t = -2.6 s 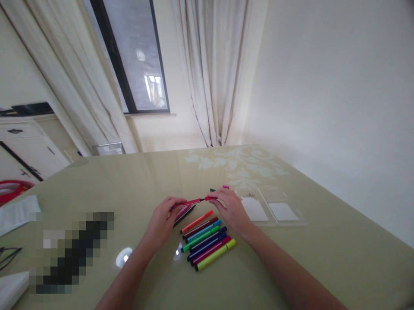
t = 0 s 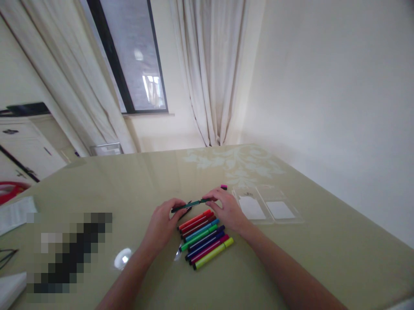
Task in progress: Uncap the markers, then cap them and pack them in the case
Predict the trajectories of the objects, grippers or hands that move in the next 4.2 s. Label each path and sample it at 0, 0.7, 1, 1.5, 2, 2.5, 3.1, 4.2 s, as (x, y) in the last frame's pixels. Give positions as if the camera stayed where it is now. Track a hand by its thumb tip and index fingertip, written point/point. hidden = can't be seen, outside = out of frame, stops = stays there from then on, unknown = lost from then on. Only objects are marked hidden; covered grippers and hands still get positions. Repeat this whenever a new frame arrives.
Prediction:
dark green marker: (188, 205) (192, 209) (193, 210) (195, 217) stops
black marker: (185, 213) (185, 212) (185, 212) (185, 212) (185, 208) (189, 209) (191, 212) (193, 217)
black marker cap: (224, 189) (224, 189) (224, 189) (222, 189) (212, 196) (205, 202) hidden hidden
pink marker cap: (224, 186) (224, 186) (224, 186) (224, 186) (224, 186) (224, 186) (224, 186) (223, 196)
left hand: (185, 208)/(186, 206) (189, 212)/(191, 208) (189, 212)/(191, 209) (187, 212)/(188, 217) (182, 210)/(183, 209) (187, 212)/(188, 210) (189, 213)/(191, 212) (179, 205)/(179, 205)
right hand: (207, 201)/(203, 200) (207, 205)/(202, 205) (205, 203)/(202, 203) (226, 194)/(223, 188) (214, 198)/(213, 197) (205, 204)/(203, 203) (205, 208)/(203, 209) (224, 197)/(219, 197)

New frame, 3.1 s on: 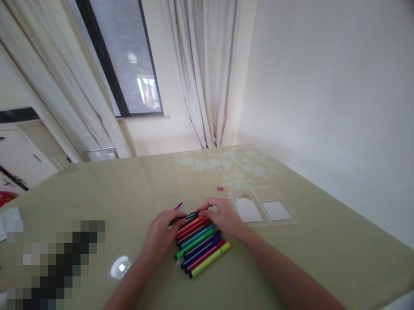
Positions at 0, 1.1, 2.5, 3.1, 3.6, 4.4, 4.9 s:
yellow marker: (210, 260) (210, 260) (210, 260) (210, 260) (211, 240) (184, 225) (184, 224)
magenta marker: (206, 256) (206, 256) (206, 256) (206, 256) (208, 234) (183, 218) hidden
blue marker: (201, 251) (201, 251) (201, 251) (201, 251) (207, 233) (179, 221) hidden
dark purple marker: (203, 244) (203, 244) (203, 244) (203, 244) (207, 228) (178, 217) hidden
bright green marker: (195, 244) (195, 244) (195, 244) (195, 244) (204, 223) (180, 210) (165, 223)
light blue marker: (198, 237) (198, 237) (198, 237) (198, 237) (204, 223) hidden hidden
orange marker: (192, 229) (192, 229) (192, 229) (192, 229) (202, 217) (179, 205) (167, 211)
red marker: (190, 226) (190, 226) (190, 226) (190, 226) (201, 215) (177, 204) (171, 206)
black marker: (186, 218) (187, 223) (187, 223) (187, 223) (177, 222) (147, 218) (159, 207)
pink marker: (177, 207) (178, 207) (192, 216) (188, 213) (178, 213) (150, 212) (158, 205)
pink marker cap: (221, 189) (220, 199) hidden hidden hidden hidden hidden
clear plastic marker case: (262, 207) (262, 207) (262, 207) (264, 209) (255, 208) (228, 205) (225, 203)
left hand: (184, 218)/(187, 216) (175, 210)/(174, 210) (188, 217)/(192, 217) (192, 218)/(191, 213) (213, 234)/(199, 209) (186, 219)/(182, 203) (188, 221)/(187, 222)
right hand: (201, 212)/(199, 213) (220, 199)/(216, 200) (200, 213)/(202, 212) (245, 191)/(244, 186) (250, 205)/(247, 201) (224, 201)/(226, 204) (227, 199)/(224, 197)

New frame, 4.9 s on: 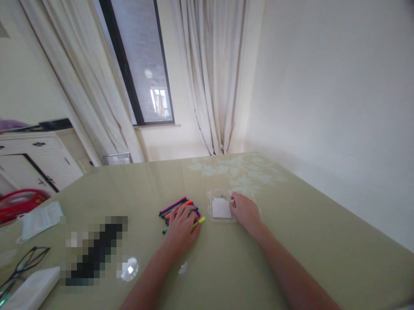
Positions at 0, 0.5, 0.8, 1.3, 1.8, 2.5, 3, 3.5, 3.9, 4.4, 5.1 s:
yellow marker: (196, 224) (197, 216) (203, 215) (222, 212) (224, 217) (219, 225) (219, 229) stops
magenta marker: hidden hidden hidden (186, 229) (186, 229) (186, 229) (186, 229) (186, 229) (186, 229) (195, 224) (214, 216)
clear plastic marker case: (233, 208) (233, 218) (234, 219) (234, 219) (240, 225) (244, 229) stops
left hand: (198, 223)/(197, 223) (200, 211)/(199, 216) (202, 210)/(203, 216) (210, 227)/(211, 225) (219, 249)/(217, 235) (224, 256)/(223, 237) (224, 256)/(225, 237) (224, 256)/(224, 240) (224, 256)/(224, 240) (195, 222)/(192, 227) (213, 225)/(214, 220)
right hand: (234, 204)/(232, 202) (234, 212)/(231, 211) (215, 204)/(213, 209) (226, 192)/(223, 193) (223, 197)/(223, 196) (218, 210)/(216, 207) (217, 211)/(216, 210) (220, 216)/(218, 218) (220, 215)/(217, 218) (223, 211)/(217, 212) (218, 199)/(218, 201)

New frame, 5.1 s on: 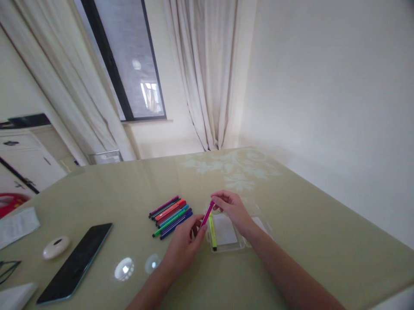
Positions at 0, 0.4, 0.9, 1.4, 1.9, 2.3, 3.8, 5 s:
magenta marker: (207, 215) (203, 216) (211, 217) (217, 230) (216, 227) (216, 228) (209, 224) (209, 224)
blue marker: (176, 226) (176, 226) (176, 226) (176, 226) (176, 226) (176, 226) (192, 212) (217, 213)
left hand: (207, 224)/(207, 218) (203, 223)/(204, 216) (209, 231)/(210, 216) (218, 253)/(217, 224) (217, 252)/(220, 230) (216, 252)/(220, 230) (194, 216)/(194, 221) (218, 255)/(219, 230)
right hand: (212, 197)/(212, 198) (211, 198)/(209, 196) (213, 198)/(213, 195) (213, 207)/(211, 206) (214, 209)/(211, 208) (214, 211)/(212, 211) (202, 213)/(201, 210) (217, 198)/(215, 197)

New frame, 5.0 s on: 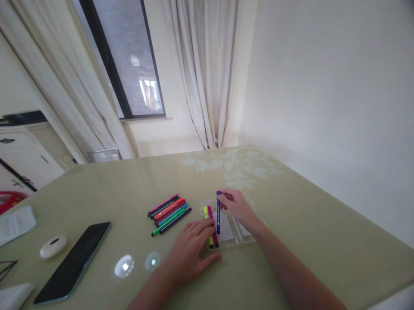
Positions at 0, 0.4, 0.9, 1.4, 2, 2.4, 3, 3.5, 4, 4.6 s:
blue marker: (219, 213) (215, 223) (213, 224) stops
dark purple marker: (175, 220) (175, 220) (175, 220) (189, 218) (201, 213) (205, 212) (218, 221) (215, 223) (213, 226) (213, 226)
bright green marker: (168, 222) (168, 222) (168, 222) (168, 222) (168, 222) (168, 222) (168, 222) (168, 222) (168, 222) (186, 211)
left hand: (218, 253)/(219, 229) (213, 247)/(220, 226) (214, 246)/(219, 228) (185, 219)/(183, 221) (198, 216)/(201, 221) (206, 225)/(208, 218) (213, 245)/(217, 222) (213, 246)/(220, 228) (199, 223)/(201, 219) (186, 215)/(186, 216)
right hand: (218, 196)/(215, 195) (214, 207)/(210, 202) (214, 212)/(212, 215) (213, 209)/(212, 213) (205, 205)/(203, 206) (214, 194)/(213, 192) (213, 201)/(212, 199) (213, 206)/(212, 206) (213, 209)/(212, 211) (207, 206)/(207, 208)

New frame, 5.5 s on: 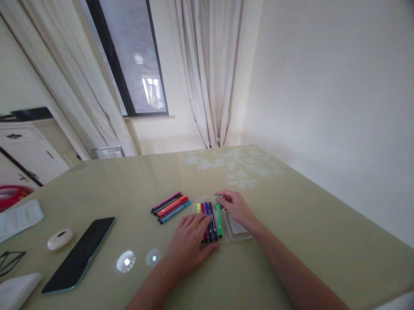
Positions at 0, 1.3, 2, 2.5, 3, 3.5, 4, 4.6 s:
light blue marker: (175, 213) (206, 210) (220, 221) (220, 223) (214, 227) stops
brown marker: (173, 209) (173, 209) (173, 209) (173, 209) (180, 206) (192, 203) (210, 211) (220, 225)
clear plastic marker case: (226, 220) (226, 221) (224, 221) (224, 221) (223, 222) (214, 229) stops
left hand: (217, 244)/(215, 219) (205, 219)/(205, 217) (216, 242)/(224, 229) (213, 232)/(218, 223) (174, 211)/(173, 211) (186, 208)/(187, 210) (207, 223)/(209, 216) (220, 253)/(216, 227)
right hand: (216, 198)/(214, 196) (208, 201)/(209, 205) (215, 204)/(214, 201) (217, 205)/(216, 206) (215, 205)/(215, 207) (207, 207)/(206, 208) (215, 192)/(216, 193) (214, 201)/(213, 202)

